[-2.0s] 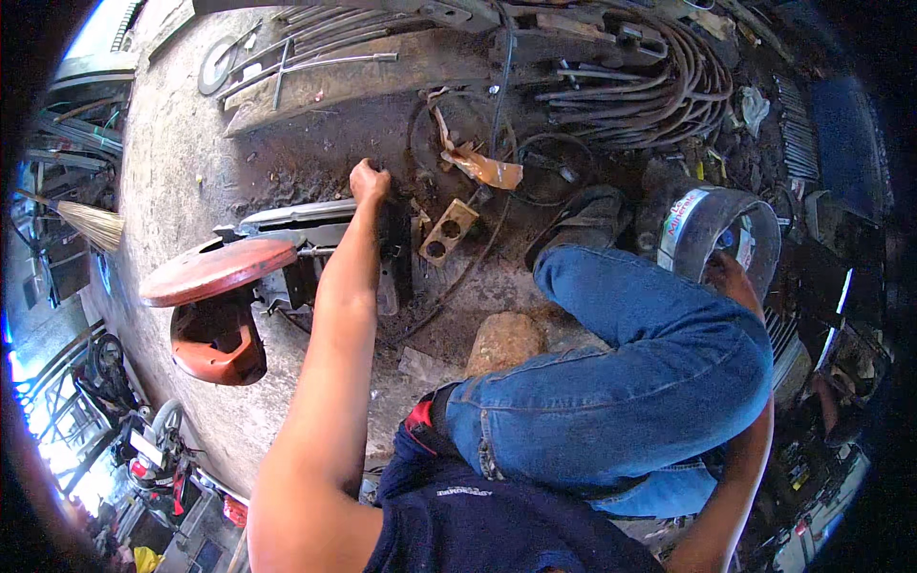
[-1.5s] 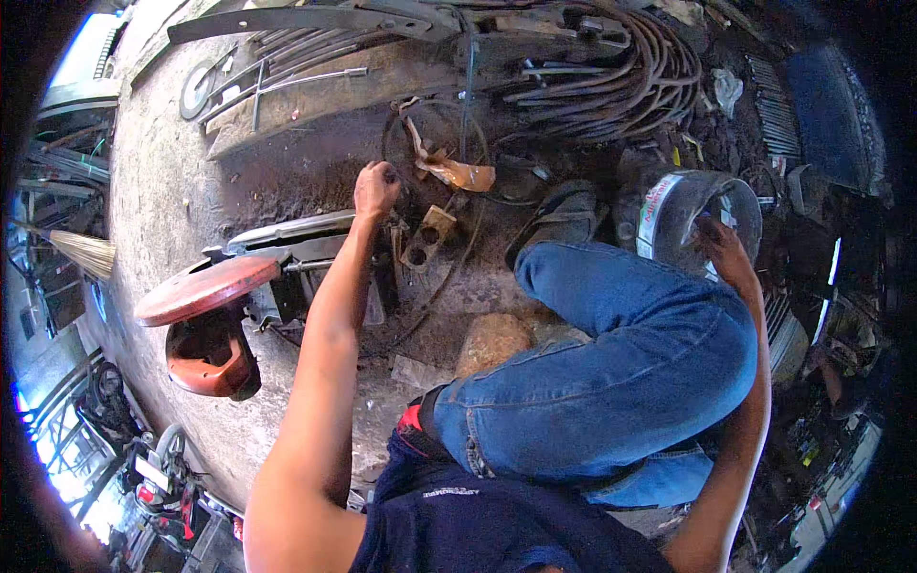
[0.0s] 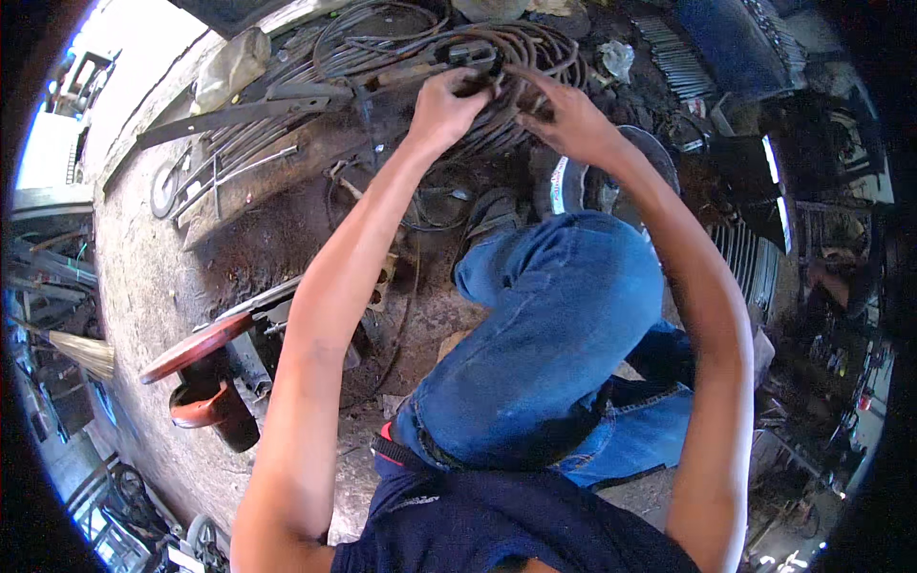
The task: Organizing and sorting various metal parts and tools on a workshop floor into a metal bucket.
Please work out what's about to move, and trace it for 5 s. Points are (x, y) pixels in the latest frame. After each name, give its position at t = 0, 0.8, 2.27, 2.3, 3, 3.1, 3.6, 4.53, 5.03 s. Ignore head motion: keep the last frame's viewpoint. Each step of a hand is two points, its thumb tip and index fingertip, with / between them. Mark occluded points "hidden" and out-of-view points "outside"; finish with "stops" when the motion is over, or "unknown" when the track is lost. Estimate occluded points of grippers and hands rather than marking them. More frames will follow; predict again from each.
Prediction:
small dark metal scrap: hidden (311, 230) (369, 185) (379, 175) (618, 110) (623, 111) hidden hidden hidden
left hand: (484, 92)/(478, 81) (319, 224)/(314, 221) (376, 201)/(370, 200) (391, 185)/(386, 184) (626, 98)/(604, 90) (624, 94)/(610, 95) (307, 222)/(304, 219) (376, 334)/(376, 331) (373, 332)/(354, 319)
right hand: (524, 118)/(520, 78) (617, 199)/(619, 180) (624, 177)/(621, 162) (621, 169)/(619, 155) (625, 118)/(626, 107) (629, 123)/(631, 113) (637, 188)/(638, 184) (628, 182)/(629, 172) (509, 168)/(516, 160)

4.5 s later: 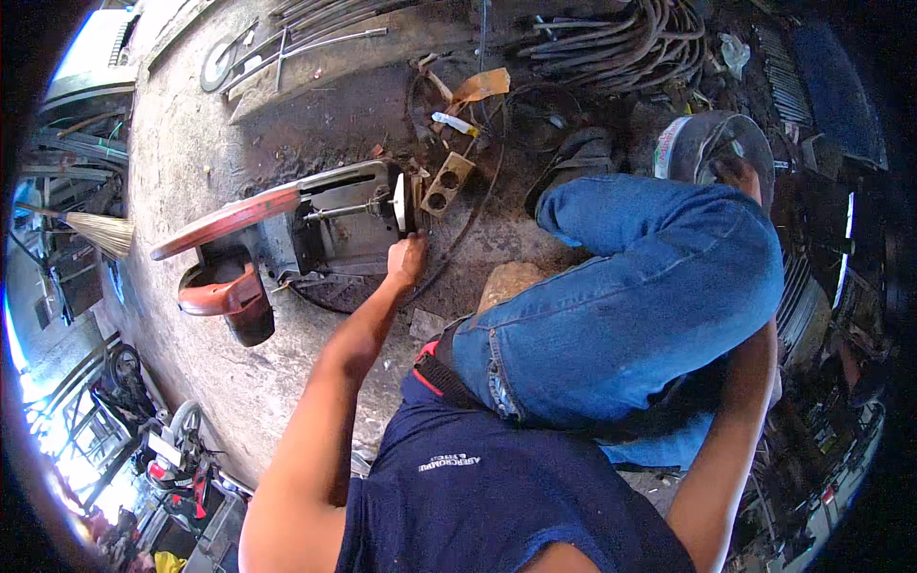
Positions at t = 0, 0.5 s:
left hand: (419, 244)/(419, 241) (416, 241)/(398, 224)
right hand: (717, 167)/(719, 158) (614, 108)/(620, 104)

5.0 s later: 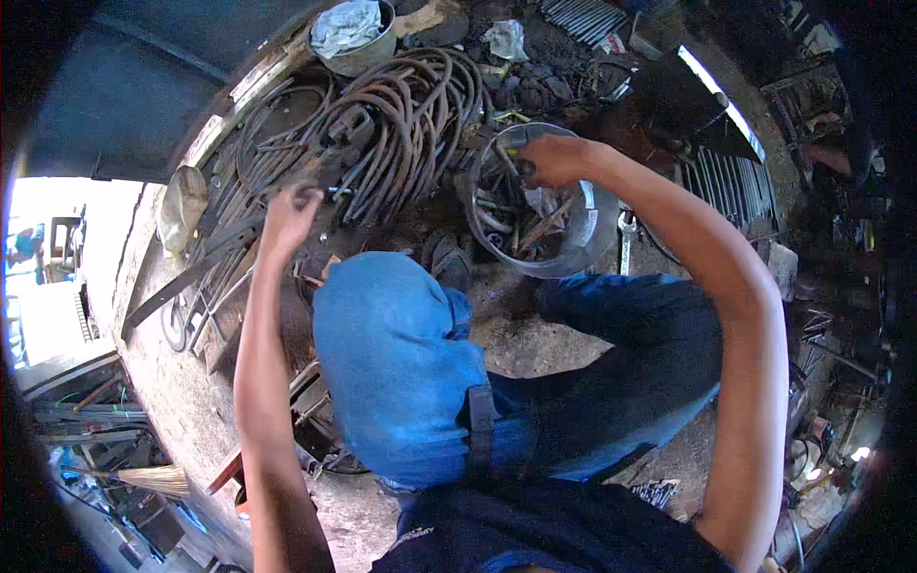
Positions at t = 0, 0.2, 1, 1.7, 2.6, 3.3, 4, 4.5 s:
left hand: (318, 194)/(312, 184) (308, 130)/(300, 117) (430, 158)/(416, 135) (448, 146)/(437, 129) (322, 111)/(312, 88) (335, 123)/(325, 101) (348, 124)/(338, 99) (370, 129)/(358, 108)
right hand: (535, 182)/(530, 168) (537, 157)/(533, 142) (515, 150)/(497, 127) (511, 150)/(501, 127) (428, 129)/(433, 119) (484, 86)/(489, 82) (526, 141)/(522, 136) (516, 120)/(514, 112)

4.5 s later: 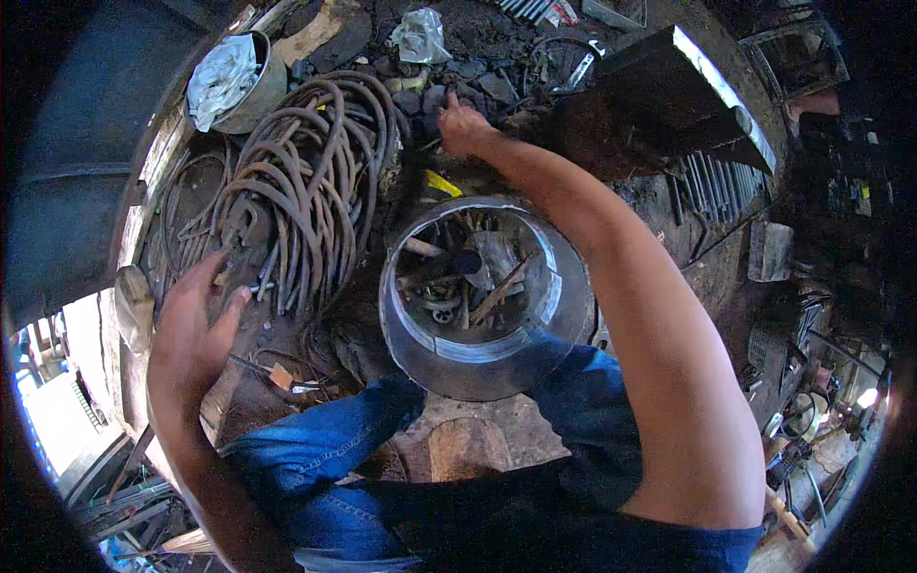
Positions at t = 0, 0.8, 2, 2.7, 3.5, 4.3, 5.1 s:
left hand: (235, 293)/(217, 255) (236, 297)/(212, 257) (251, 298)/(231, 257) (260, 295)/(242, 252) (247, 304)/(229, 262) (266, 295)/(247, 253) (270, 301)/(252, 256)
right hand: (447, 137)/(445, 125) (504, 123)/(510, 112) (462, 134)/(460, 109) (489, 262)/(461, 236) (417, 113)/(428, 116) (531, 245)/(511, 237) (500, 300)/(500, 289)

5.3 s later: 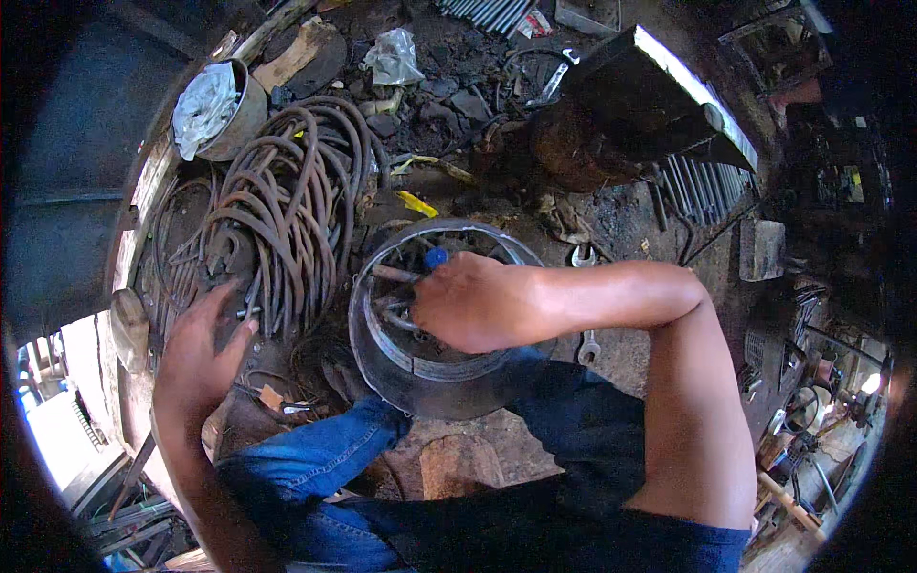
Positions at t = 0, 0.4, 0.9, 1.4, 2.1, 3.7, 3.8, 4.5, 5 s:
dirty olive-brown rag: (563, 218) (563, 218) (563, 218) hidden hidden hidden hidden (575, 240) (576, 246)
looped black rubber hose: (533, 76) (533, 76) (533, 76) (540, 69) (545, 68) (472, 69) stops
left hand: (245, 328)/(229, 286) (247, 325)/(231, 283) (261, 328)/(243, 271) (248, 359)/(235, 300) (233, 360)/(227, 301) (239, 364)/(226, 313) (234, 370)/(219, 318) (249, 348)/(235, 295) (248, 341)/(234, 293)
right hand: (449, 324)/(446, 311) (435, 329)/(431, 315) (473, 39)/(479, 35) (547, 77)/(557, 81) (549, 78)/(552, 69) (457, 147)/(466, 128) (438, 145)/(451, 127) (579, 278)/(577, 255) (583, 253)/(583, 224)

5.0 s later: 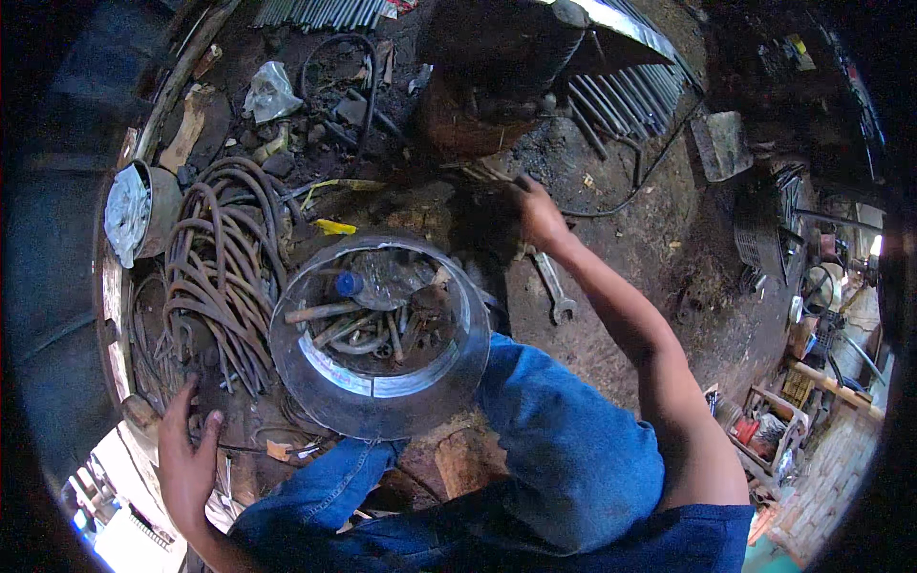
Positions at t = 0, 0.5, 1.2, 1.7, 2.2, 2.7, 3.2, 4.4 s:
dirty olive-brown rag: (490, 215) (616, 187) (610, 212) (610, 212) (610, 212) (610, 212) hidden hidden
dark flat metal bar: hidden hidden hidden hidden (513, 248) (389, 439) (342, 548) (342, 548)
left hand: (211, 421)/(188, 384) (208, 428)/(182, 392) (209, 418)/(184, 384) (210, 416)/(184, 383) (199, 433)/(172, 398) (190, 425)/(162, 384) (183, 432)/(157, 392) (182, 440)/(149, 399)
right hand: (514, 215)/(503, 185) (571, 225)/(574, 206) (387, 147)/(393, 137) (418, 196)/(415, 196) (558, 246)/(563, 259) (456, 350)/(488, 289) (292, 420)/(273, 373) (329, 398)/(315, 364)

